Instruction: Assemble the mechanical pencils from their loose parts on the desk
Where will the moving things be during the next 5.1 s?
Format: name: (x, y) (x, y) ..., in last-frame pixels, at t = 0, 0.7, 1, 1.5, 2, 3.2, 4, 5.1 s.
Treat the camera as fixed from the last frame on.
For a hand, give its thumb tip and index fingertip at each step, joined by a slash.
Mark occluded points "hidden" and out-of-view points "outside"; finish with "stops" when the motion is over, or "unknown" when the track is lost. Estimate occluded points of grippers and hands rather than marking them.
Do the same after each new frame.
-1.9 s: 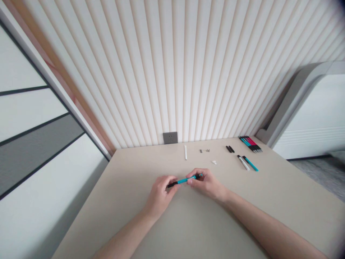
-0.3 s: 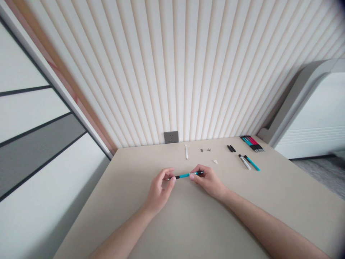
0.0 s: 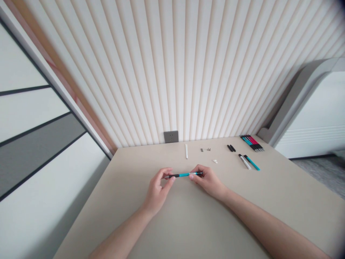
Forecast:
right hand: (189, 176)/(193, 178) (190, 175)/(193, 178) (191, 174)/(193, 177) (191, 175)/(193, 177) (191, 176)/(193, 176) (190, 177)/(192, 177) (201, 163)/(190, 168) (200, 163)/(191, 168)

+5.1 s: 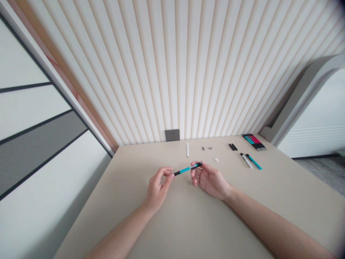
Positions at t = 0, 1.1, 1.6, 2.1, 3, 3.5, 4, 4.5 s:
teal mechanical pencil with black grip: (185, 170) (185, 169) (186, 170) (186, 169) (189, 172) (214, 147) (249, 142) (249, 143)
left hand: (172, 175)/(172, 171) (172, 173)/(174, 179) (174, 175)/(175, 180) (174, 176)/(175, 174) (178, 181)/(178, 182) (180, 182)/(183, 183) (181, 184)/(184, 187) (181, 185)/(183, 189)
right hand: (201, 161)/(191, 166) (198, 167)/(193, 165) (198, 166)/(196, 167) (198, 165)/(195, 165) (191, 175)/(187, 171) (213, 149)/(211, 151) (250, 147)/(253, 149) (254, 150)/(255, 150)

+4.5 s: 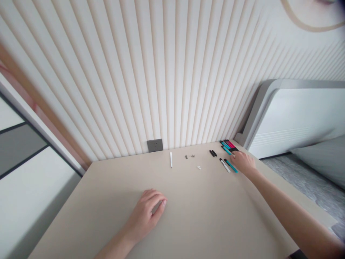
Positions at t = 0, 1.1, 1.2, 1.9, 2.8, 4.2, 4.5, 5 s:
teal pencil barrel: (231, 165) (231, 165) (231, 165) (231, 165) (230, 167) (162, 196) (163, 195) (165, 199)
left hand: (165, 202)/(167, 205) (165, 201)/(166, 207) (165, 201)/(166, 207) (165, 201)/(166, 208) (164, 202)/(168, 199) (159, 198)/(162, 193) stops
right hand: (232, 156)/(232, 156) (231, 153)/(231, 154) (231, 153)/(231, 153) (237, 157)/(236, 158) (227, 163)/(225, 160) (164, 201)/(162, 196) (178, 175)/(175, 171) (181, 169)/(181, 163)

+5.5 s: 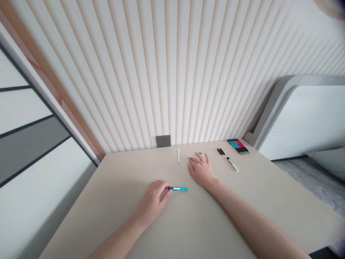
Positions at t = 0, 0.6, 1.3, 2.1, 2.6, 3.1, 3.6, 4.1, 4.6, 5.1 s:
teal pencil barrel: (178, 189) (179, 188) (169, 182) (174, 181) (174, 182) (175, 184) (174, 184) (174, 186) (174, 189) (174, 190)
small metal spring: (190, 158) (188, 167) (183, 178) (185, 176) hidden hidden hidden hidden hidden hidden
left hand: (171, 190)/(173, 189) (170, 190)/(175, 188) (167, 186)/(169, 184) (167, 187)/(169, 185) (167, 187)/(169, 185) (169, 189)/(170, 186) (169, 189)/(171, 186) (170, 191)/(172, 187) (171, 193)/(173, 192) (171, 194)/(173, 193)
right hand: (190, 164)/(188, 162) (191, 167)/(190, 170) (188, 181)/(185, 180) (189, 178)/(185, 178) (188, 181)/(183, 181) (187, 184)/(182, 181) (186, 185)/(182, 183) (185, 188)/(180, 184) (183, 191)/(182, 187) (183, 191)/(182, 187)

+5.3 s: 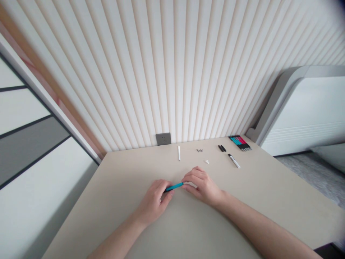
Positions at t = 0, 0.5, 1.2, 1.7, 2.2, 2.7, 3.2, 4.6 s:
black pencil grip: (220, 148) (220, 148) (220, 148) (220, 148) (222, 150) (217, 144) (205, 145) (209, 150)
left hand: (172, 191)/(173, 191) (172, 189)/(173, 187) stops
right hand: (184, 187)/(183, 184) (210, 153)/(210, 157) (212, 155)/(210, 155) (221, 152)/(220, 151) (222, 150)/(221, 149) (221, 147)/(220, 144) (209, 149)/(207, 146) (214, 146)/(210, 146)

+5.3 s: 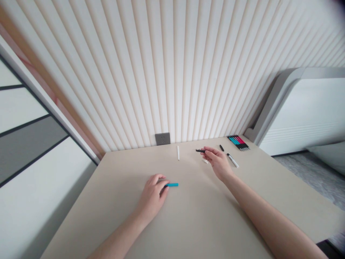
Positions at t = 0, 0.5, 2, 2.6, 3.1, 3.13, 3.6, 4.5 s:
small metal spring: hidden hidden hidden hidden (196, 160) (196, 160) (200, 158) (203, 156)
black pencil grip: (201, 150) (172, 185) (186, 167) stops
right hand: (206, 150)/(204, 148) (179, 184)/(175, 182) (179, 189)/(171, 185) (192, 166)/(188, 168) (207, 159)/(206, 161) (207, 159)/(206, 161) (207, 159)/(206, 162) (204, 159)/(204, 162)

